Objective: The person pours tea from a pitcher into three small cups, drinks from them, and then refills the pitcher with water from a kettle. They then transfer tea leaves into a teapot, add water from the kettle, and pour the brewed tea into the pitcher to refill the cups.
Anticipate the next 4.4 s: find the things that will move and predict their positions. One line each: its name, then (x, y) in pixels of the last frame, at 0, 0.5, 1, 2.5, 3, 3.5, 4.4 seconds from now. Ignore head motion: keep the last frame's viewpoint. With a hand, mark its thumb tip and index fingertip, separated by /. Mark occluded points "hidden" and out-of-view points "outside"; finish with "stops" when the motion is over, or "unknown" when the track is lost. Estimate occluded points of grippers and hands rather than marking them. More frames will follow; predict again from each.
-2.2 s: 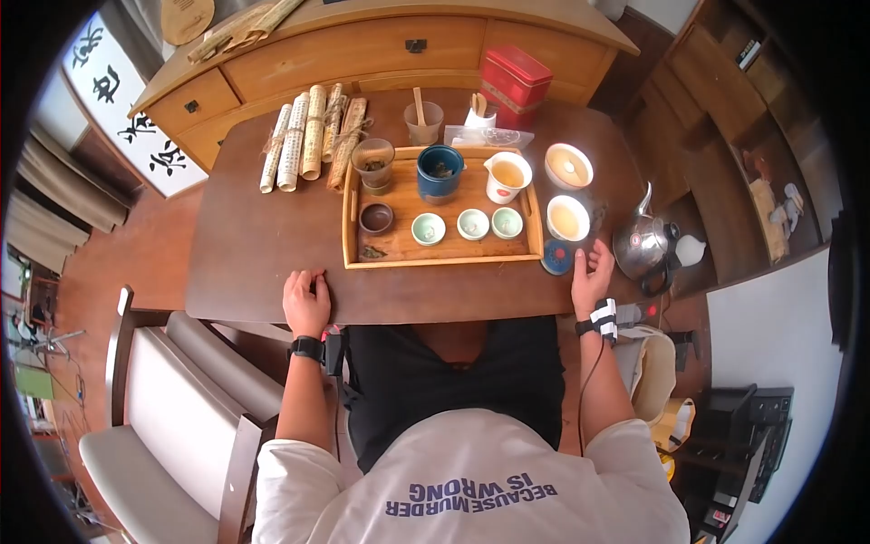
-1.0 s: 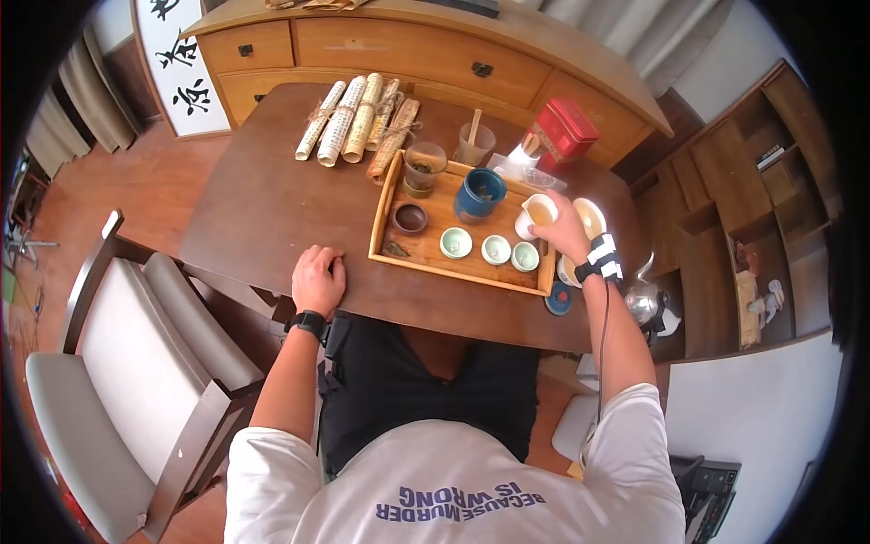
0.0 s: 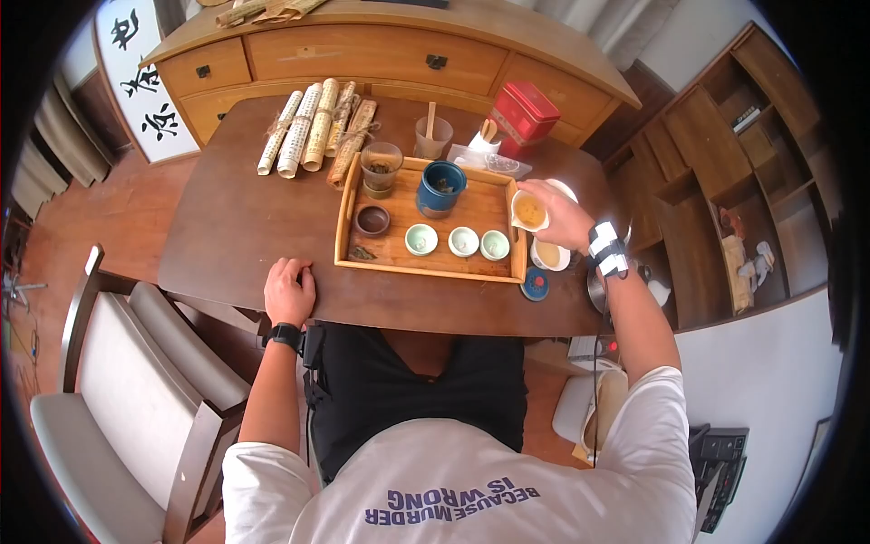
white tea pitcher: (529, 211) (529, 213) (533, 216) (498, 217) (499, 216) (500, 217) (468, 215)
right hand: (540, 230)/(521, 186) (543, 232)/(521, 192) (548, 233)/(524, 193) (513, 233)/(493, 193) (518, 231)/(497, 193) (518, 229)/(497, 194) (475, 237)/(474, 198)

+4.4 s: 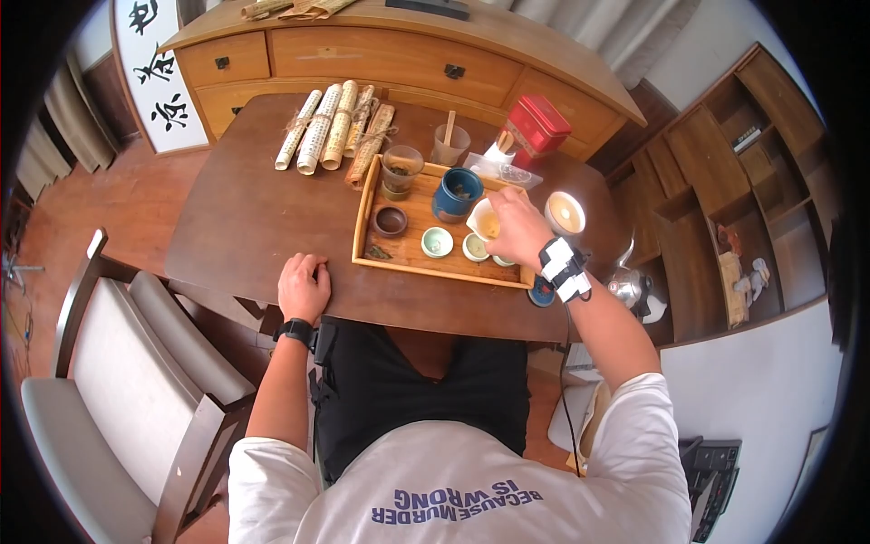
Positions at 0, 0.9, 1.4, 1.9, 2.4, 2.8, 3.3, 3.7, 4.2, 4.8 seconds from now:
white tea pitcher: (485, 220) (463, 223) (465, 224) (480, 215) (510, 206) stops
small pale green teacup: (503, 260) (503, 260) (503, 260) (503, 260) (503, 260) (503, 260) (503, 260) (503, 260) (507, 253) (519, 249)
right hand: (492, 241)/(492, 204) (481, 239)/(475, 203) (485, 238)/(477, 205) (489, 235)/(496, 202) (505, 216)/(525, 185) (499, 213)/(522, 183) (519, 243)/(532, 220) (500, 267)/(514, 236) (501, 267)/(513, 235) (512, 263)/(526, 232)

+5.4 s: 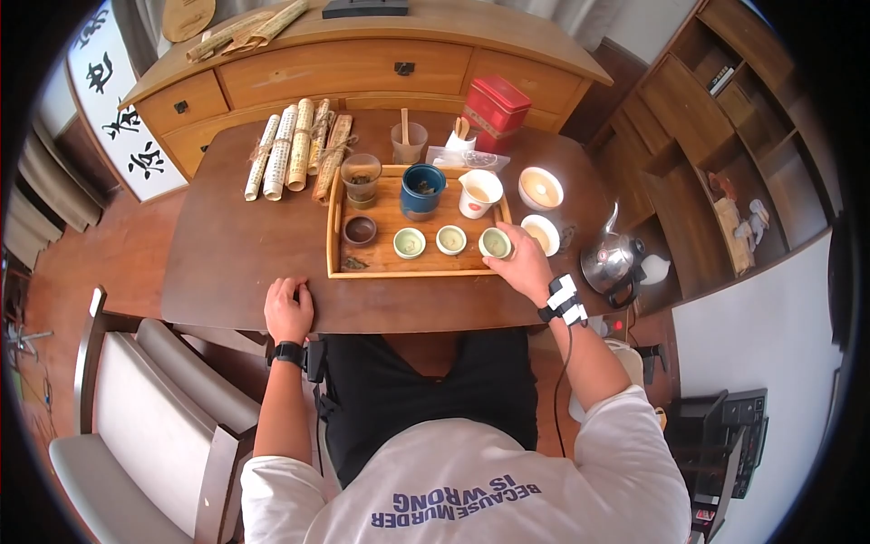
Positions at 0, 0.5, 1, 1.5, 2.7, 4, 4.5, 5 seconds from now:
small pale green teacup: (495, 243) (557, 238) (560, 236) (526, 227) hidden (483, 240) stops
small pale green teacup: (451, 241) (451, 241) (451, 241) (451, 241) (451, 239) (530, 247) (546, 252) (548, 255)
right hand: (488, 258)/(499, 225) (550, 251)/(563, 223) (568, 243)/(565, 216) (523, 242)/(530, 209) (453, 253)/(462, 218) (524, 260)/(537, 230) (540, 266)/(555, 238) (544, 266)/(558, 240)

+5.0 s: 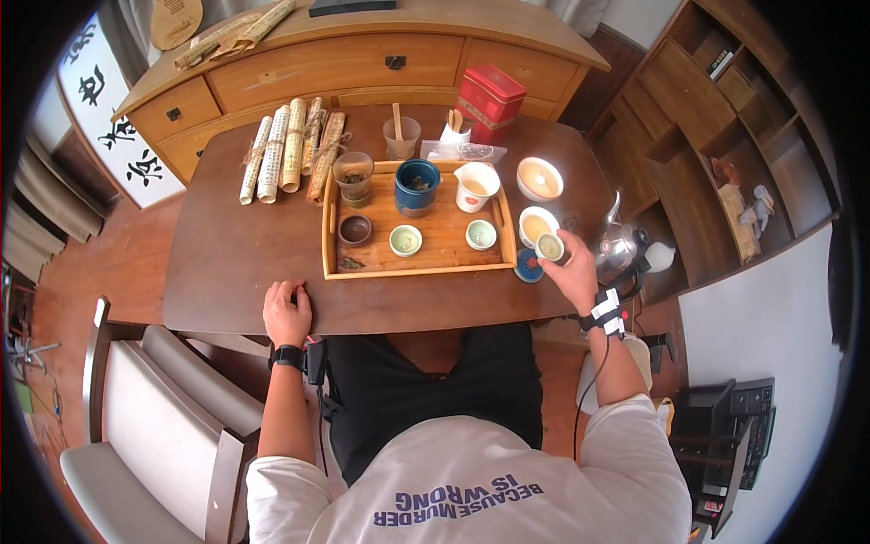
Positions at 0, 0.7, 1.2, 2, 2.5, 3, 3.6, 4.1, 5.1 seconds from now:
small pale green teacup: (549, 248) (552, 246) (555, 242) (562, 231) (558, 228) (559, 224) (557, 223) (501, 226) hidden
right hand: (544, 259)/(558, 232) (545, 258)/(560, 232) (548, 253)/(561, 228) (554, 242)/(571, 219) (553, 240)/(568, 213) (558, 235)/(568, 206) (566, 233)/(562, 204) (497, 244)/(506, 209) (403, 259)/(410, 219)

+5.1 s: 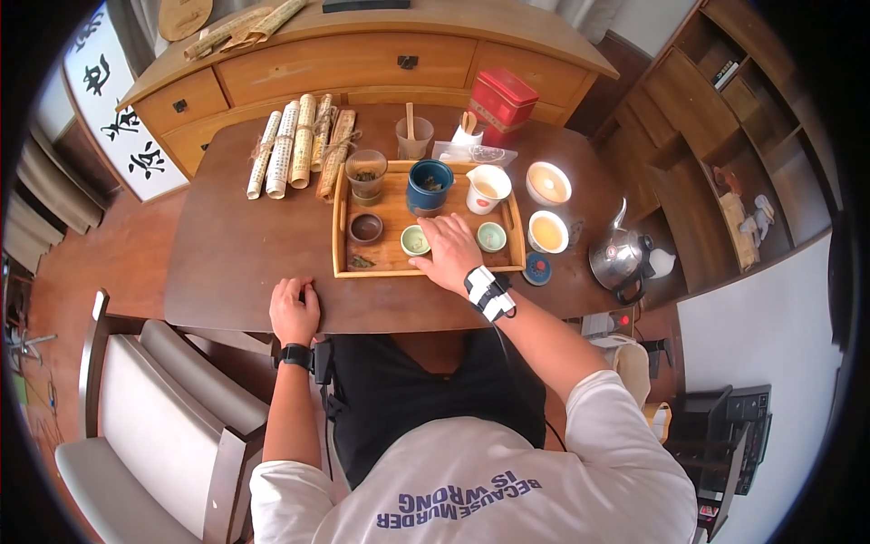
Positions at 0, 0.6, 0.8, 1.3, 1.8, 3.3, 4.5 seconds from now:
small pale green teacup: (416, 241) (426, 233) (468, 220) (567, 225) hidden (418, 241) (418, 241)
right hand: (415, 259)/(422, 219) (422, 248)/(429, 210) (463, 237)/(472, 197) (563, 237)/(576, 205) (579, 235)/(569, 206) (511, 279)/(523, 256) (645, 280)/(634, 277)

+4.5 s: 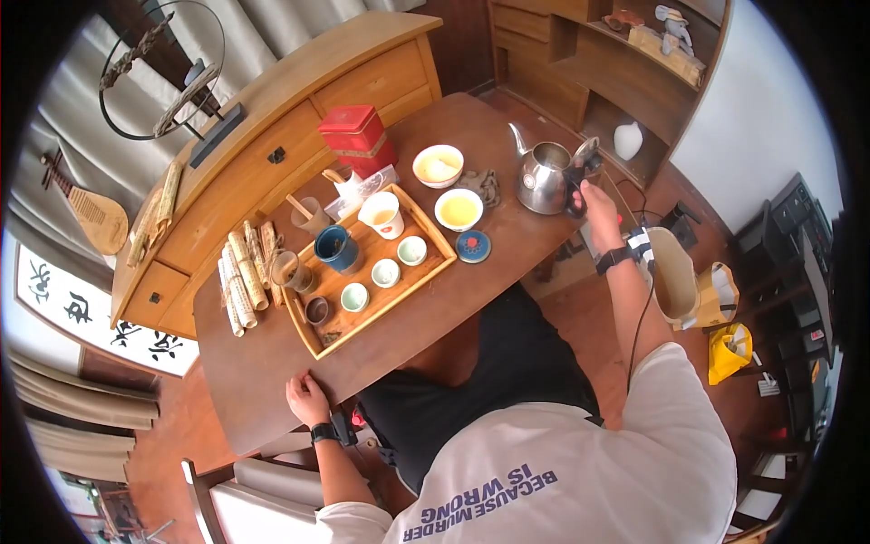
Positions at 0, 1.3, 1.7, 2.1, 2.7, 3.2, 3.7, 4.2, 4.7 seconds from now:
white tea bowl: (458, 209) (458, 210) (459, 211) (458, 211) (471, 200) (489, 172) (505, 152) (513, 142) (515, 140)
left hand: (305, 376)/(305, 375) (470, 230)/(441, 185) (473, 229)/(450, 186) (473, 228)/(453, 187) (489, 217)/(464, 174) (506, 189)/(482, 142) (523, 169)/(501, 126) (530, 160)/(510, 119) (529, 157)/(511, 116)
right hand: (581, 181)/(573, 184) (517, 230)/(521, 228) stops

